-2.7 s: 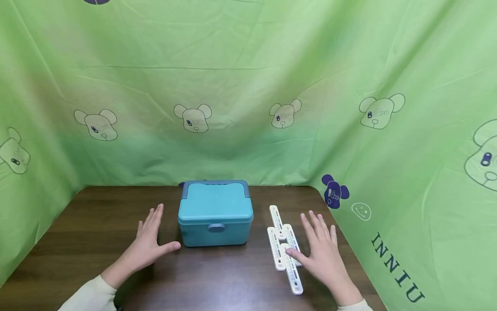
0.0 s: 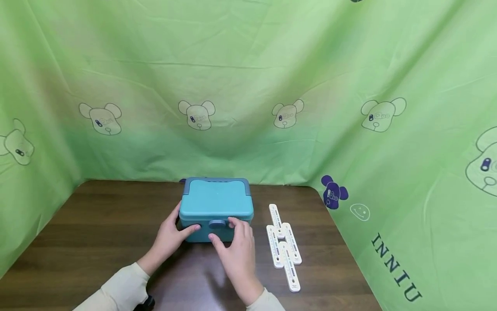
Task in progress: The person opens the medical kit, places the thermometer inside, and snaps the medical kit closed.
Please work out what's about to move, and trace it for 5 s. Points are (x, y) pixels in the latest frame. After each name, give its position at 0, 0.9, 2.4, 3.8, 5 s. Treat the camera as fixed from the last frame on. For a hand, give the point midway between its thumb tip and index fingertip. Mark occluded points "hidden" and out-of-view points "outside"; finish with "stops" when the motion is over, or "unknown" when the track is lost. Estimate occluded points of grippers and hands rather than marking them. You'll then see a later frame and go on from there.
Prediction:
right hand: (233, 227) (228, 224) (234, 225) (247, 231) (267, 207)

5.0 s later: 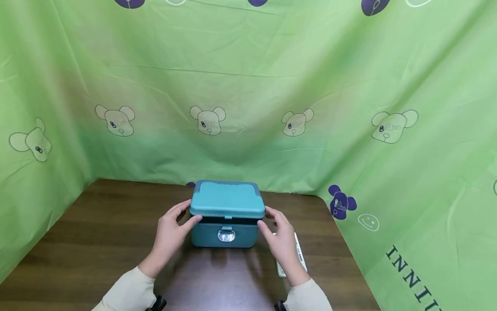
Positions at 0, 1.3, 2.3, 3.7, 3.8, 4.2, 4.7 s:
left hand: (210, 208) (212, 180) (212, 188) (213, 189) stops
right hand: (274, 214) (274, 184) (269, 191) (268, 193) stops

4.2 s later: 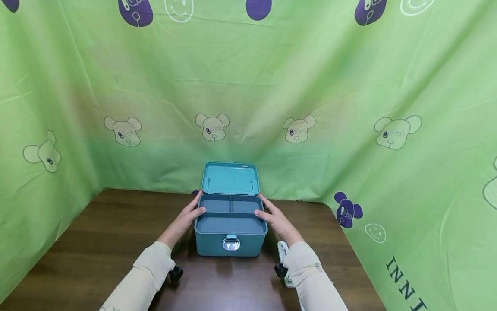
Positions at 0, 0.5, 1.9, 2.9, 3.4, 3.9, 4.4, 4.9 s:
left hand: (216, 198) (216, 198) (214, 201) (215, 215) stops
right hand: (270, 201) (271, 203) (278, 214) (314, 253) (317, 266) (318, 268) (318, 270) (328, 268)

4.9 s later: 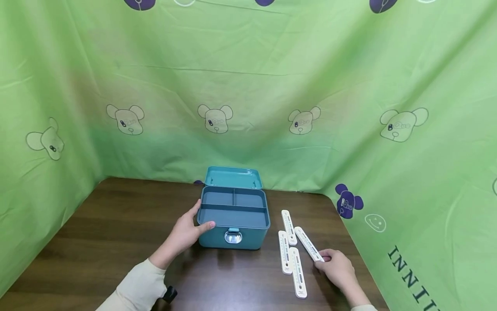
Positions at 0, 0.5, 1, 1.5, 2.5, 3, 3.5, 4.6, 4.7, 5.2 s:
thermometer in white case: (309, 245) (311, 235) (307, 221) (302, 214) (273, 215) (265, 218) (256, 219) (234, 219) (232, 219) (224, 220)
right hand: (330, 259) (334, 248) (332, 232) (330, 221) (303, 215) (292, 215) (285, 217) (263, 218) (261, 219) (253, 220)

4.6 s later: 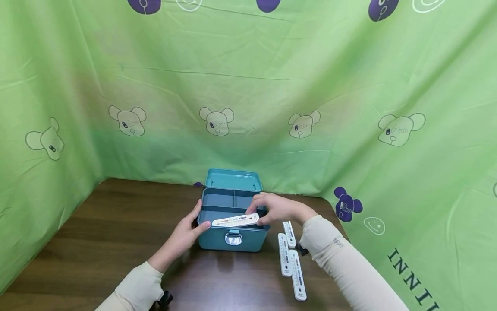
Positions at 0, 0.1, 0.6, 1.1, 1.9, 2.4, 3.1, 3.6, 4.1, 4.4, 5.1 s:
thermometer in white case: (236, 220) (234, 221) (225, 221) stops
right hand: (265, 219) (263, 220) (254, 221) (253, 223) (254, 224) (253, 214) (283, 217) (303, 246) (308, 263) (313, 271) (309, 290)

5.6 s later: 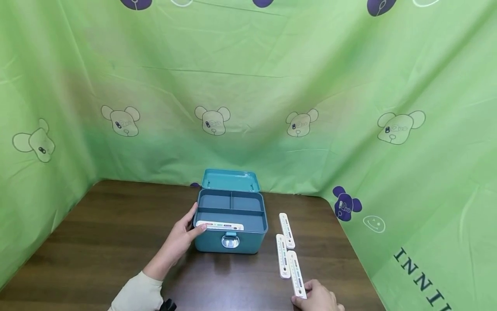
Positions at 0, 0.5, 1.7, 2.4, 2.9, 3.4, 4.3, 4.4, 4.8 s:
thermometer in white case: (297, 275) (305, 274) (298, 228) (273, 218) (261, 216) (257, 218) (247, 217) (246, 217) (241, 215)
right hand: (309, 295) (324, 291) (323, 238) (300, 221) (289, 215) (284, 215) (277, 214) (276, 214) (271, 213)

